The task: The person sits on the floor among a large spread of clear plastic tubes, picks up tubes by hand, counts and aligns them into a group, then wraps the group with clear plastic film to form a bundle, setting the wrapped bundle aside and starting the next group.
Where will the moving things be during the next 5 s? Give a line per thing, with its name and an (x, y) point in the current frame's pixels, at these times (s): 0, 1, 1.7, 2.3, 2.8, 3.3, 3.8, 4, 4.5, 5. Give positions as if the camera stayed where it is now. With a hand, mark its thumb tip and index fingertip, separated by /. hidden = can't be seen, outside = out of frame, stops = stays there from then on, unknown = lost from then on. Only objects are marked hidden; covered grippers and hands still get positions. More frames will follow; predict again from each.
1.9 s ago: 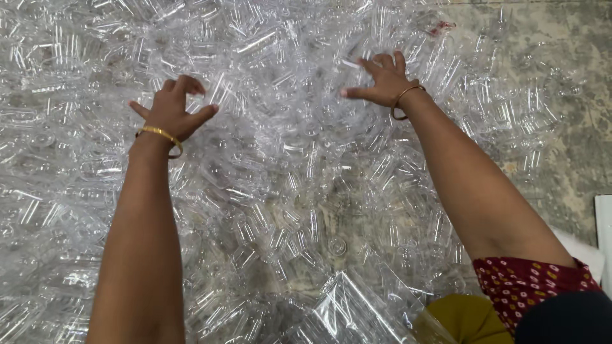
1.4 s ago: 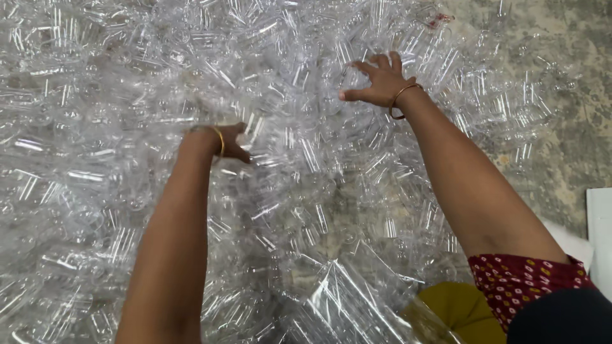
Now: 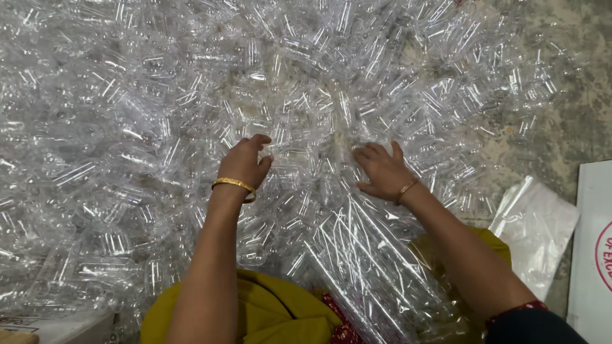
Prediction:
stack of clear plastic tubes: hidden hidden hidden (308, 102) (330, 200) (343, 177) (328, 172) (329, 172) (317, 151) (335, 163)
clear plastic tube: hidden (347, 149) (352, 191) (584, 201) hidden hidden hidden hidden hidden hidden
left hand: (270, 158)/(267, 140) (315, 154)/(322, 148) (327, 179)/(329, 184) (325, 110)/(314, 86) (320, 200)/(325, 176) (330, 170)/(330, 154) (335, 164)/(315, 153) (342, 168)/(316, 154) (320, 151)/(311, 128) (337, 165)/(325, 136)
right hand: (356, 183)/(354, 154) (384, 144)/(377, 144) (348, 208)/(349, 181) outside/(594, 192) (364, 182)/(360, 172) (359, 173)/(346, 174) (348, 185)/(348, 176) (349, 184)/(352, 182) (346, 205)/(352, 163) (361, 171)/(354, 159)

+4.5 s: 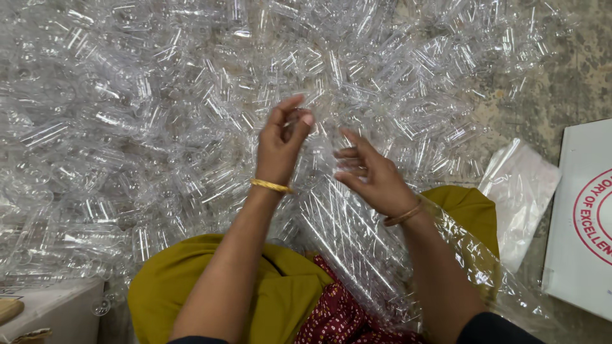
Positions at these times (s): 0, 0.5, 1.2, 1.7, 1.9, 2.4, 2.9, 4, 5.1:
stack of clear plastic tubes: (306, 117) (325, 130) (320, 133) (315, 156) (325, 160) (322, 163) (314, 153) (316, 175) (324, 141)
clear plastic tube: hidden hidden hidden hidden hidden hidden (349, 103) (352, 128) hidden
left hand: (310, 116)/(299, 93) (327, 130)/(314, 101) (336, 137)/(318, 108) (310, 129)/(323, 134) (323, 139)/(330, 135) (325, 139)/(338, 139) (306, 132)/(323, 122) (326, 133)/(343, 135) (313, 122)/(329, 115)
right hand: (336, 172)/(342, 130) (351, 137)/(344, 125) (340, 140)/(338, 143) (372, 138)/(381, 110) (354, 148)/(344, 126) (370, 134)/(364, 113) (354, 120)/(363, 95) (364, 125)/(360, 111) (509, 152)/(536, 125)

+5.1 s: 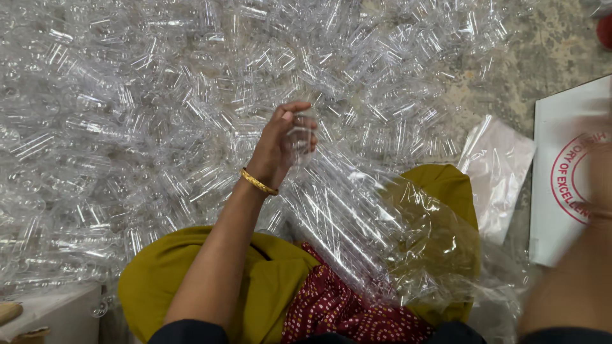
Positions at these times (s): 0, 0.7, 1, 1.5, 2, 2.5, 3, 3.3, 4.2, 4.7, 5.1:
stack of clear plastic tubes: (302, 134) (283, 115) (280, 129) (267, 126) (242, 105) (263, 107) (283, 121) (250, 112) (293, 121) (246, 99) (209, 84)
clear plastic tube: hidden hidden hidden hidden hidden hidden hidden (344, 99) (352, 77) hidden hidden
left hand: (289, 115)/(305, 109) (296, 114)/(271, 78) (251, 104)/(262, 80) (233, 102)/(252, 91) (238, 107)/(218, 77) (271, 115)/(241, 73) (290, 133)/(256, 78) (255, 107)/(211, 69) (306, 135)/(282, 88) (257, 116)/(203, 64) (231, 93)/(183, 67)
right hand: (477, 127)/(500, 99) (318, 141)/(312, 141) (304, 147)/(296, 147) (293, 150)/(295, 151) (338, 126)/(359, 101) (291, 152)/(293, 120) (299, 138)/(293, 141) (336, 116)/(334, 104) (379, 73)/(374, 64) (338, 85)/(338, 79) (288, 122)/(299, 70)

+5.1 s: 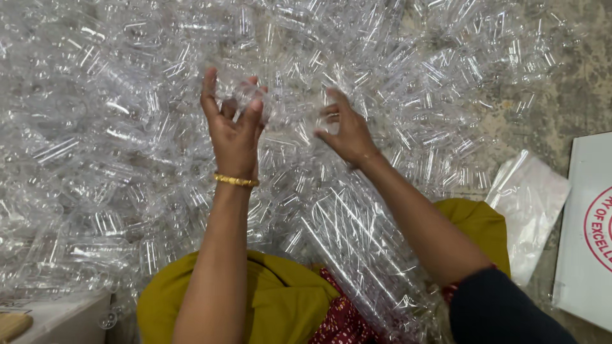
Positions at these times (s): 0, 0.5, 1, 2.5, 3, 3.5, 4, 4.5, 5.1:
stack of clear plastic tubes: (239, 94) (277, 88) (300, 90) (320, 106) (292, 98) (309, 106) (355, 132) (358, 122) (345, 85)
clear plastic tube: (327, 110) (380, 128) hidden hidden hidden hidden hidden hidden hidden
left hand: (262, 105)/(213, 73) (303, 122)/(261, 69) (311, 121)/(291, 78) (335, 142)/(311, 105) (332, 133)/(294, 104) (301, 150)/(289, 99) (316, 169)/(322, 132) (305, 163)/(311, 126) (335, 155)/(321, 114)
right hand: (311, 134)/(329, 83) (384, 138)/(409, 93) unknown

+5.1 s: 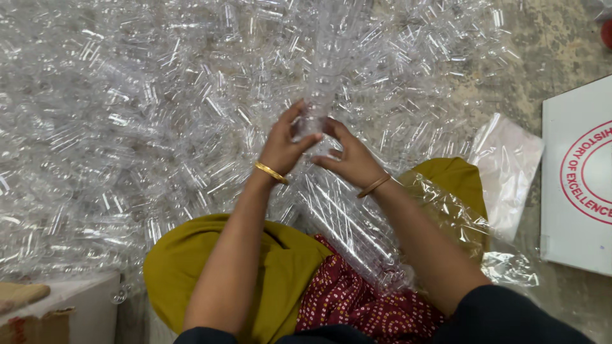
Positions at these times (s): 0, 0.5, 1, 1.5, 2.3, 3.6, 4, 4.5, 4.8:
stack of clear plastic tubes: (325, 72) (301, 79) (303, 91) (301, 103) (299, 109) (317, 103) (351, 92) (376, 99) (456, 105)
left hand: (321, 136)/(305, 101) (300, 125)/(305, 106) (292, 116)/(307, 103) (285, 109)/(302, 100) (278, 104)/(301, 93) (294, 113)/(293, 86) (323, 144)/(330, 130) (371, 204)/(369, 199) (448, 279)/(448, 258)
right hand: (322, 156)/(327, 121) (318, 163)/(328, 135) (317, 177)/(321, 152) (317, 186)/(321, 159) (317, 192)/(323, 164) (330, 189)/(334, 162) (353, 177)/(374, 150) (376, 179)/(402, 153) (438, 181)/(466, 153)

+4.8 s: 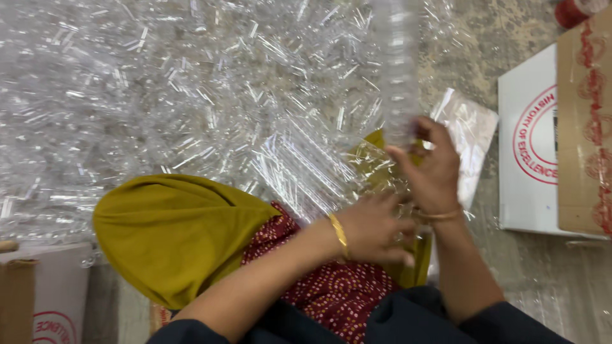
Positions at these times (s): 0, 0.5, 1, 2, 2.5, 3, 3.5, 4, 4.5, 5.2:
clear plastic bag of stacked tubes: (335, 177) (334, 181) (348, 182) (358, 188) (374, 164) (378, 211) (380, 229) (378, 223) (407, 179) outside
stack of clear plastic tubes: (399, 76) (453, 246) (412, 190) (374, 159) (379, 118) (413, 195) (433, 240) (427, 241) (468, 202) hidden
left hand: (402, 246)/(405, 227) (408, 174)/(416, 169) (482, 241)/(485, 227) (545, 261)/(540, 240) (325, 247)/(338, 231) (333, 280)/(359, 256) (308, 215)/(314, 214) (327, 228)/(321, 203) (333, 197)/(326, 163) (508, 262)/(586, 240)
right hand: (389, 152)/(414, 123) (477, 278)/(496, 255) (466, 262)/(490, 246) (539, 212)/(540, 200) (552, 72)/(544, 61) unknown

